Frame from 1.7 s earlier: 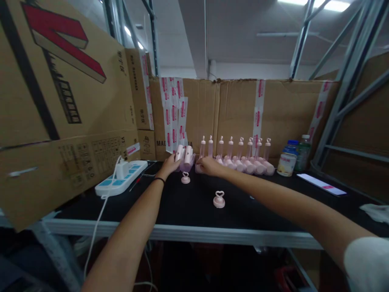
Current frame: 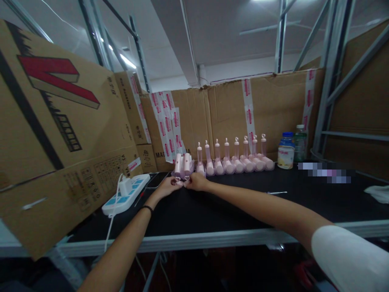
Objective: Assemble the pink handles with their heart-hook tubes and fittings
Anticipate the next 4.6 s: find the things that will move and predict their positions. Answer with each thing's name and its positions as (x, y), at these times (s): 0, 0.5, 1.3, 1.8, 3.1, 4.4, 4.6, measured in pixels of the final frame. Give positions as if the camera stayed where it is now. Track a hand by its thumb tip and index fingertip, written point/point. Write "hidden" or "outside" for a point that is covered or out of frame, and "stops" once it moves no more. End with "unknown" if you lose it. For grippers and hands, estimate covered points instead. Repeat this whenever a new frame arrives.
clear purple roller cover: (201, 173) (201, 173) (201, 171) (206, 182) (208, 192) (198, 191) (198, 191)
white lint roll: hidden hidden hidden hidden (222, 168) (222, 199) (221, 204)
pink roller bracket: (201, 167) (201, 167) (201, 166) (206, 175) (226, 160) (232, 195) (231, 196)
clear purple handle tube: (200, 156) (200, 156) (200, 156) (210, 166) (242, 150) (243, 198) (243, 199)
pink heart-hook handle cap: (199, 146) (199, 146) (199, 147) (208, 155) (256, 137) (259, 194) (262, 195)
left hand: (184, 185)/(181, 184) (180, 184)/(177, 184) (173, 185)/(166, 178) (188, 192)/(184, 184) (202, 198)/(197, 191) (231, 201)/(226, 190) (233, 205)/(228, 192)
right hand: (185, 185)/(190, 185) (185, 182)/(186, 177) (199, 175)/(197, 173) (213, 186)/(210, 184) (231, 158)/(229, 156) (238, 189)/(232, 178) (219, 193)/(213, 180)

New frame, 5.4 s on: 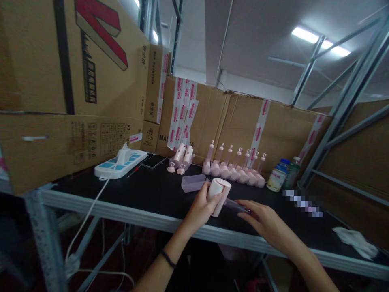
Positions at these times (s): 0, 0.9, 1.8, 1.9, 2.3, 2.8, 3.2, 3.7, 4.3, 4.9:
white lint roll: (215, 193) (225, 198) (269, 234) (267, 227) (255, 201) (263, 225) (243, 200) (229, 192) (232, 196) (236, 199)
pink roller bracket: (222, 199) (235, 200) (274, 227) (271, 221) (258, 199) (265, 219) (248, 198) (234, 194) (235, 198) (249, 198)
clear purple handle tube: (235, 206) (255, 204) (277, 218) (275, 214) (266, 202) (273, 213) (255, 199) (242, 197) (243, 200) (272, 197)
pink heart-hook handle cap: hidden (277, 208) (287, 204) (286, 201) (278, 202) (288, 204) (265, 199) (255, 201) (255, 205) (301, 196)
left hand: (221, 194)/(218, 189) (209, 184)/(210, 188) (222, 192)/(223, 193) (221, 192)/(223, 193) (221, 193)/(224, 195) (222, 193)/(224, 194) (217, 189)/(218, 190) (212, 187)/(213, 187) (207, 184)/(208, 185) (229, 191)/(230, 187)
right hand: (240, 215)/(234, 204) (258, 210)/(262, 204) (280, 214)/(280, 201) (278, 211)/(278, 201) (274, 206)/(273, 201) (282, 213)/(279, 203) (261, 203)/(258, 197) (252, 206)/(248, 198) (251, 210)/(247, 201) (303, 195)/(293, 193)

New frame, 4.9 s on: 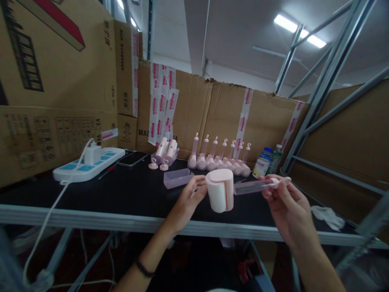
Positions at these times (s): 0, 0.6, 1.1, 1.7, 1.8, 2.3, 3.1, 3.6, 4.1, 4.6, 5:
white lint roll: (216, 193) (198, 190) (192, 192) (192, 189) (192, 188) (188, 187) (189, 189) (194, 190) (192, 192) (194, 192) (196, 191)
pink roller bracket: (229, 191) (206, 186) (203, 189) (200, 193) (199, 193) (193, 202) (206, 189) (213, 197) (213, 202) stops
clear purple handle tube: (251, 187) (223, 191) (220, 196) (217, 201) (221, 206) (222, 203) hidden hidden (232, 195) stops
pink heart-hook handle cap: (278, 183) (234, 187) (233, 195) (232, 205) (238, 215) (243, 212) hidden hidden (243, 196) stops
pink round roll end plug: hidden hidden hidden hidden hidden hidden (188, 176) (195, 178) (195, 179) (195, 180) (199, 180)
left hand: (206, 186)/(210, 181) (212, 190)/(204, 189) (207, 193)/(200, 184) (207, 193)/(196, 188) (208, 193)/(194, 189) (200, 185)/(193, 186) (195, 183)/(191, 179) (202, 189)/(199, 183) (203, 192)/(200, 183) (204, 193)/(201, 184) (205, 193)/(203, 177)
right hand: (280, 182)/(271, 181) (234, 180)/(230, 165) (189, 185)/(187, 191) (192, 180)/(194, 186) (193, 178)/(197, 184) (191, 172)/(198, 182) (207, 195)/(209, 188) (208, 186)/(205, 179) (195, 183)/(192, 184) (198, 183)/(194, 182) (204, 184)/(190, 184)

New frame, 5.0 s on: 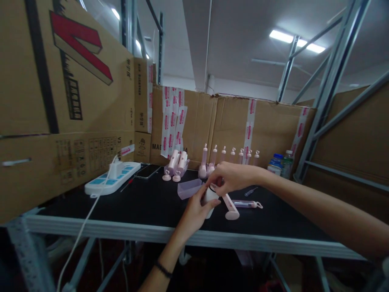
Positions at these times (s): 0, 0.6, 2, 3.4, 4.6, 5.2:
white lint roll: (210, 200) (195, 188) (188, 180) (189, 175) (204, 173) (204, 173)
pink roller bracket: (230, 206) (230, 206) (230, 206) hidden (251, 167) (213, 185)
clear purple handle tube: (243, 204) (243, 204) (243, 204) (243, 204) (252, 189) (212, 204)
pink heart-hook handle cap: (257, 205) (257, 205) (257, 205) (257, 205) (254, 211) (216, 217)
pink round roll end plug: (213, 188) (214, 205) (212, 202) stops
left hand: (220, 201)/(216, 185) (200, 184)/(193, 179) (185, 174)/(182, 174) (195, 174)/(186, 165) (215, 181)/(214, 180) (222, 192)/(223, 201)
right hand: (218, 192)/(205, 192) (215, 207)/(217, 206) (211, 197)/(208, 189) (213, 203)/(212, 194) (257, 186)/(243, 183) (250, 194)/(243, 190)

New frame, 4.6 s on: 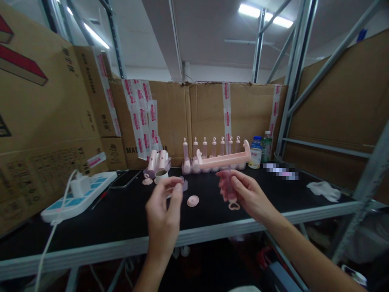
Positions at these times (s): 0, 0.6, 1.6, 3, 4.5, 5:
pink roller bracket: (222, 160) (178, 191) (195, 224) (209, 225) (213, 227) (213, 223)
clear purple handle tube: (229, 182) (184, 210) hidden hidden hidden hidden
pink heart-hook handle cap: (233, 203) (190, 222) hidden hidden hidden hidden
clear-handled screwdriver: hidden hidden hidden (260, 168) (239, 166) (231, 165)
left hand: (182, 185)/(183, 183) (189, 196)/(195, 203) (210, 229)/(204, 227) (225, 231)/(212, 230) (226, 234)/(214, 236) (227, 226)/(212, 232)
right hand: (230, 179)/(218, 178) (222, 191)/(215, 187) (250, 185)/(234, 161) (283, 151)/(268, 157) (255, 149)/(234, 146) (243, 146)/(224, 146)

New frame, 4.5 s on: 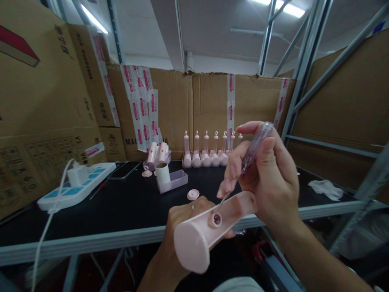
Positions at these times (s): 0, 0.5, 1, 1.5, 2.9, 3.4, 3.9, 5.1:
pink roller bracket: (215, 222) (220, 216) (218, 217) (215, 217) (210, 167) (213, 186) (213, 180) (213, 180)
clear purple handle tube: hidden hidden hidden hidden (115, 188) (132, 186) (152, 182) (211, 200)
pink heart-hook handle cap: hidden hidden hidden hidden (131, 213) (148, 205) (158, 199) (226, 199)
clear-handled screwdriver: (249, 158) (238, 158) (235, 160) (237, 157) hidden hidden hidden (240, 185)
left hand: (231, 231)/(216, 232) (231, 222)/(214, 228) (228, 220)/(216, 220) (224, 223)/(211, 216) (121, 185)/(130, 185) (134, 180)/(141, 176) (166, 180)/(164, 170) (217, 204)/(214, 193)
right hand: (272, 138)/(245, 135) (256, 136)/(233, 137) (251, 136)/(230, 138) (254, 136)/(234, 134) (224, 167)/(227, 164) (231, 191)/(226, 185) (234, 185)/(230, 181) (225, 192)/(216, 197)

